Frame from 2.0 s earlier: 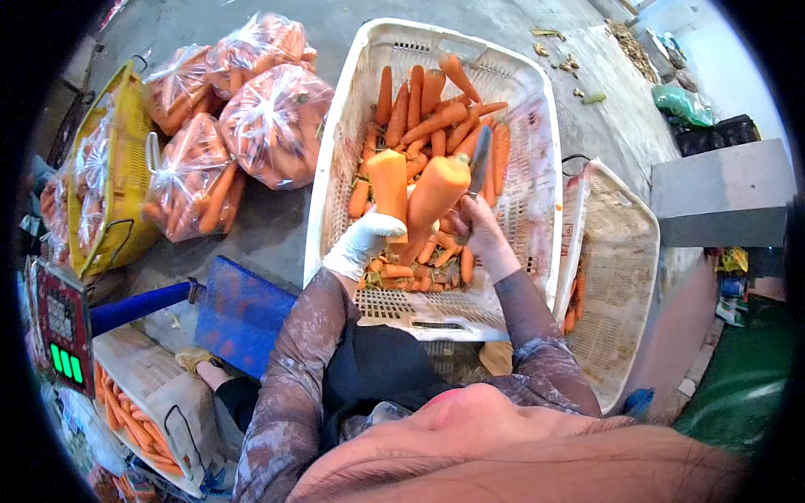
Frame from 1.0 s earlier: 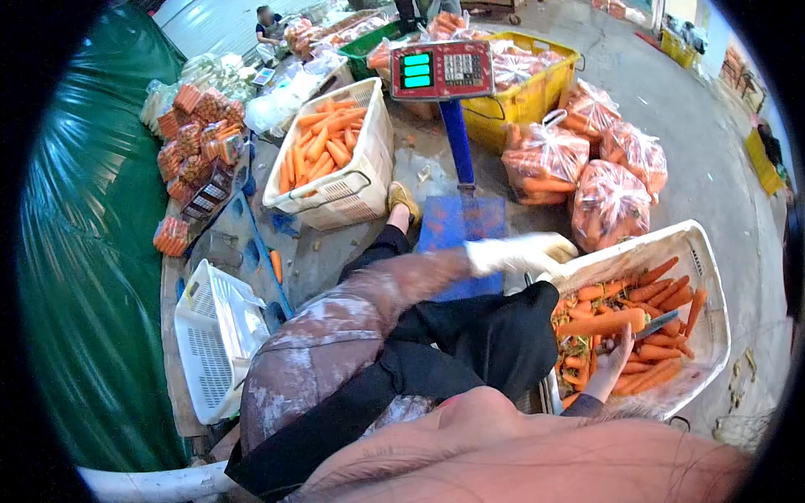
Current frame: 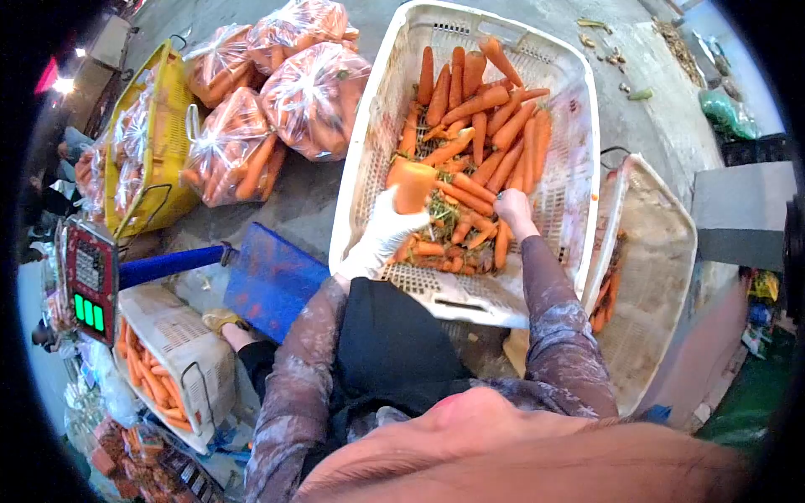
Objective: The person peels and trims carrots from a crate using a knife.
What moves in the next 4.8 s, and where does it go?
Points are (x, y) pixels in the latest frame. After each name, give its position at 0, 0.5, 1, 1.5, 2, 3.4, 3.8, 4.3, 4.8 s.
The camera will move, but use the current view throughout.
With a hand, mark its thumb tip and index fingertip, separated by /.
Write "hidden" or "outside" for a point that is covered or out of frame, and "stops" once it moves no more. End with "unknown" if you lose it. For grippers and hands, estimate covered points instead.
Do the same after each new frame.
small knife: (469, 169) (478, 155) (479, 188) (479, 185) (487, 172) (550, 281) (506, 265) (517, 209) (482, 191)
large carrot: (411, 192) (394, 199) (394, 197) (403, 203) (394, 205) (507, 269) (491, 261) (492, 293) (410, 185)
left hand: (427, 214)/(422, 197) (409, 190)/(410, 178) (403, 188)/(410, 182) (416, 204)/(425, 193) (409, 207)/(411, 182) (531, 291)/(521, 272) (512, 284)/(509, 268) (510, 315)/(500, 280) (425, 195)/(411, 167)
right hand: (491, 199)/(498, 197) (467, 182)/(474, 185) (480, 201)/(490, 194) (480, 211)/(487, 198) (483, 196)/(487, 203) (545, 281)/(557, 292) (539, 264)/(551, 279) (534, 231)/(538, 231) (491, 213)/(498, 211)

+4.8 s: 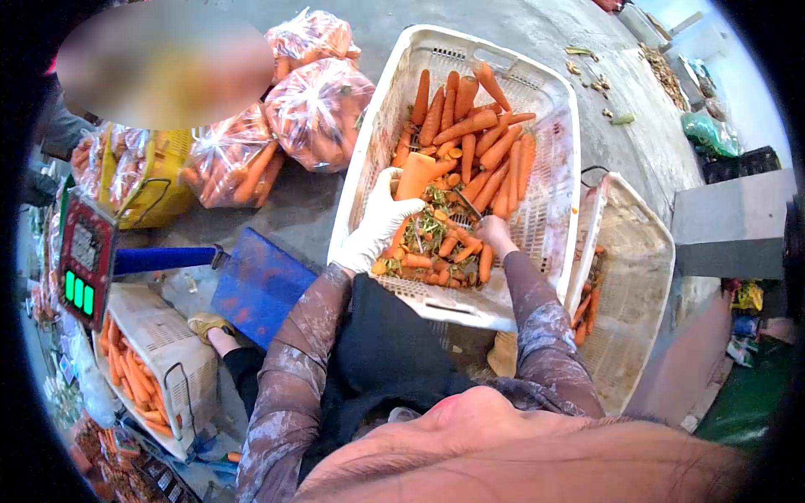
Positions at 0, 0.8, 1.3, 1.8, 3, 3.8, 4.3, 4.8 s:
small knife: (469, 207) (444, 187) (470, 163) (466, 174) (512, 171) (483, 176) (512, 161) hidden
large carrot: (407, 192) (422, 207) (417, 189) (408, 187) (405, 176) (404, 181) (399, 177) (321, 219)
thick carrot: hidden hidden hidden hidden (423, 180) (420, 177) (424, 178) (353, 213)
carrot with green stem: hidden hidden hidden hidden hidden (468, 173) (456, 174) (504, 211)
left hand: (421, 202)/(409, 177) (437, 203)/(435, 202) (433, 187)/(424, 174) (425, 185)/(416, 172) (395, 154)/(438, 164) (399, 163)/(425, 160) (395, 170)/(437, 160) (314, 206)/(361, 183)
right hand: (477, 228)/(483, 227) (453, 179)/(460, 190) (467, 179)/(485, 183) (458, 192)/(477, 196) (511, 192)/(524, 189) (467, 201)/(461, 209) (486, 186)/(483, 188) (524, 177)/(494, 176)

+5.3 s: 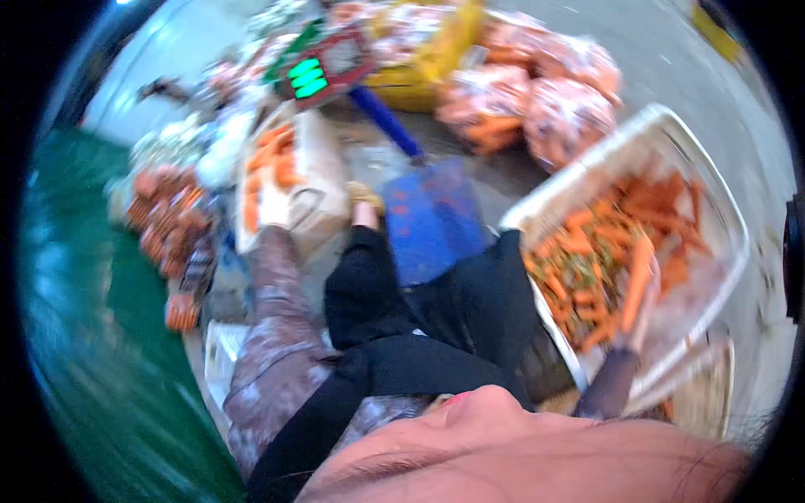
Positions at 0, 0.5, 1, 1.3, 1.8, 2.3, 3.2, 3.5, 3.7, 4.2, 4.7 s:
small knife: hidden hidden (670, 258) (653, 257) (632, 228) (667, 270) (654, 260) (658, 278) (657, 265) (659, 245) (651, 246)
carrot with green stem: (638, 279) (648, 287) (642, 467) hidden hidden hidden hidden hidden hidden hidden hidden
long carrot: hidden hidden hidden hidden (616, 228) (621, 202) (629, 241) (628, 245) (619, 230) (607, 208) (608, 203)
left hand: (291, 182)/(288, 176) (597, 223)/(602, 224) (595, 228)/(592, 233) (608, 235)/(604, 241) (611, 211)/(604, 228) (626, 202)/(632, 199) (611, 257)/(620, 248) (607, 259)/(616, 250) (615, 251)/(623, 237) (620, 214)/(612, 219) (619, 206)/(617, 215)
right hand: (646, 248)/(623, 240) (676, 276)/(663, 259) (651, 270)/(652, 279) (636, 264)/(646, 278) (618, 234)/(613, 242) (646, 265)/(639, 272) (658, 266)/(655, 283) (659, 263)/(655, 278) (638, 274)/(638, 284) (644, 252)/(653, 267) (633, 250)/(632, 256)

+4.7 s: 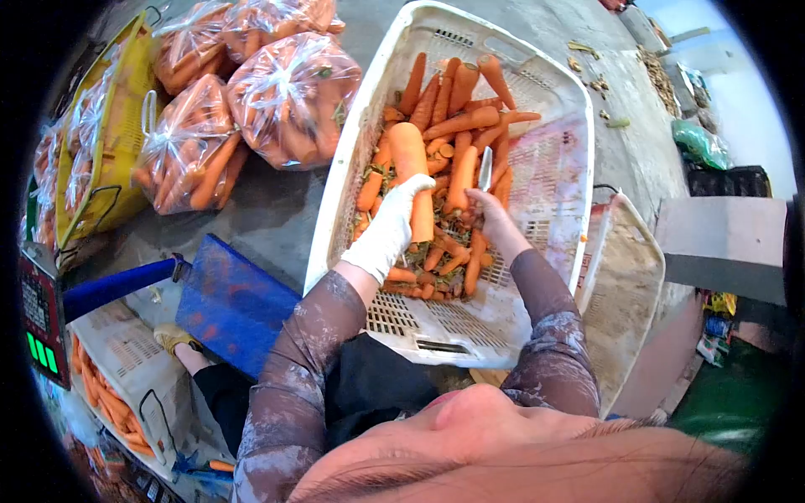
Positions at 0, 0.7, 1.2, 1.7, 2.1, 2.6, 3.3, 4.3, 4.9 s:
small knife: (484, 172) (503, 196) (473, 172) hidden hidden hidden (554, 203) (455, 164) (481, 161)
long carrot: (414, 180) (450, 196) (406, 179) (209, 317) (182, 469) hidden hidden hidden hidden
carrot: (462, 180) (469, 217) (444, 195) (260, 307) (196, 458) hidden hidden hidden hidden
long tapered carrot: hidden hidden hidden (467, 222) (466, 312) (461, 378) (396, 245) (409, 207) (401, 204)
left hand: (431, 177)/(433, 184) (452, 225)/(459, 211) (414, 167)/(435, 169) (195, 342)/(236, 273) (159, 464)/(169, 457) (250, 457)/(221, 438) (412, 225)/(415, 213) (420, 195)/(418, 191) (403, 187)/(427, 178)
right hand: (467, 190)/(469, 196) (524, 204)/(533, 220) (468, 190)/(482, 198) (484, 219)/(467, 225) (500, 320)/(463, 316) (494, 372)/(456, 375) (528, 235)/(525, 239) (439, 208)/(443, 213) (468, 170)/(475, 182)

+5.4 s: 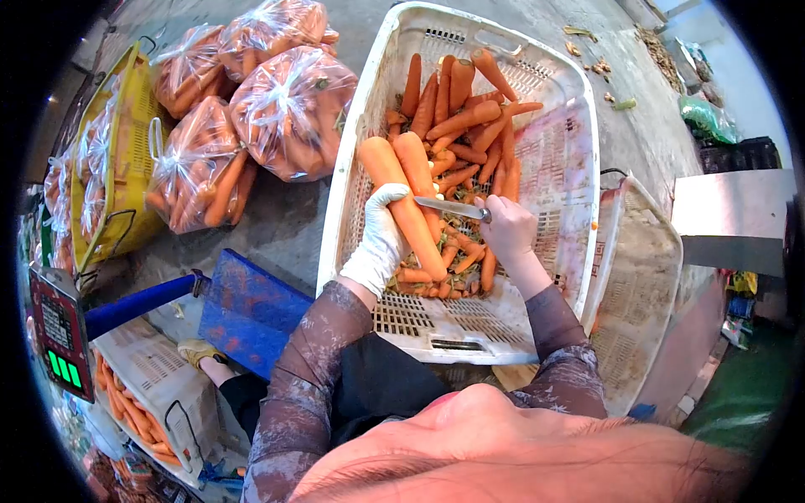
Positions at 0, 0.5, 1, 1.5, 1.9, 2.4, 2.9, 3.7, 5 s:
small knife: (452, 207) (469, 173) (455, 147) (501, 142) (544, 173) (544, 201) (520, 202) (482, 205) (401, 148)
long tapered carrot: (401, 206) (400, 209) (406, 214) (400, 209) (403, 225) (222, 425) hidden hidden hidden
carrot: (420, 182) (417, 185) (411, 182) (402, 176) (426, 203) (206, 404) hidden hidden hidden
large rough carrot: hidden hidden hidden (451, 152) (479, 195) (480, 218) (478, 249) (604, 362) hidden
left hand: (401, 189)/(421, 178) (398, 182)/(424, 176) (415, 194)/(420, 197) (410, 189)/(415, 195) (413, 222)/(429, 196) (208, 424)/(209, 390) (155, 411)/(165, 383) (382, 251)/(391, 249) (449, 259)/(442, 257)
right hand: (479, 202)/(493, 213) (453, 206)/(460, 218) (430, 162)/(443, 174) (465, 144)/(469, 146) (520, 182)/(509, 172) (518, 205)/(492, 199) (525, 231)/(499, 225) (495, 232)/(487, 226) (386, 166)/(398, 172)

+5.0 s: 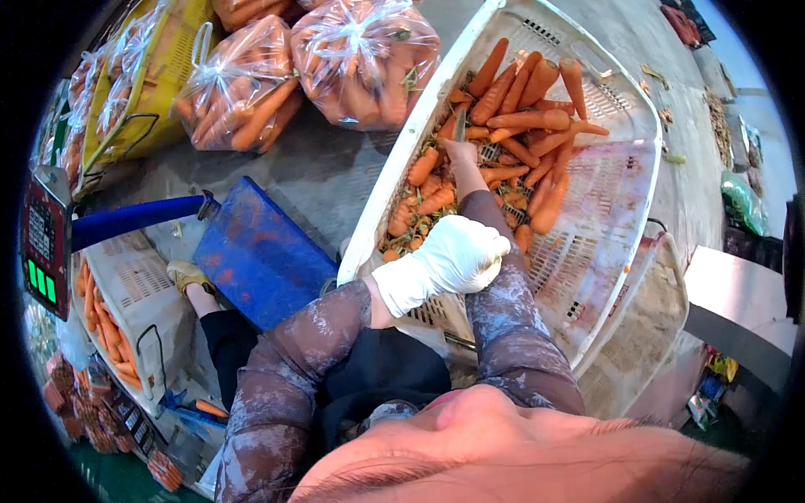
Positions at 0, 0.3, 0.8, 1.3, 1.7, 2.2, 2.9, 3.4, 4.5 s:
small knife: (459, 126) (465, 128) (506, 163) (563, 222) (516, 208) (507, 207) (507, 205) (506, 206) (528, 220)
large carrot: (447, 130) (451, 127) (513, 217) (476, 214) (480, 227) (479, 236) (482, 237) (482, 243) (499, 219)
left hand: (496, 260)/(491, 256) (495, 258)/(489, 254) (478, 225)/(499, 184) (502, 217)/(496, 207) (505, 230)/(498, 212) (505, 240)/(501, 218) (505, 238)/(502, 225) (509, 243)/(503, 229) (492, 246)/(500, 216)
right hand: (439, 138)/(449, 148) (444, 133)/(445, 146) (519, 191)/(494, 206) (552, 226)/(561, 213) (542, 224)/(550, 227) (537, 223)/(543, 227) (535, 220)/(543, 225) (538, 218)/(543, 224) (536, 228)/(547, 237)

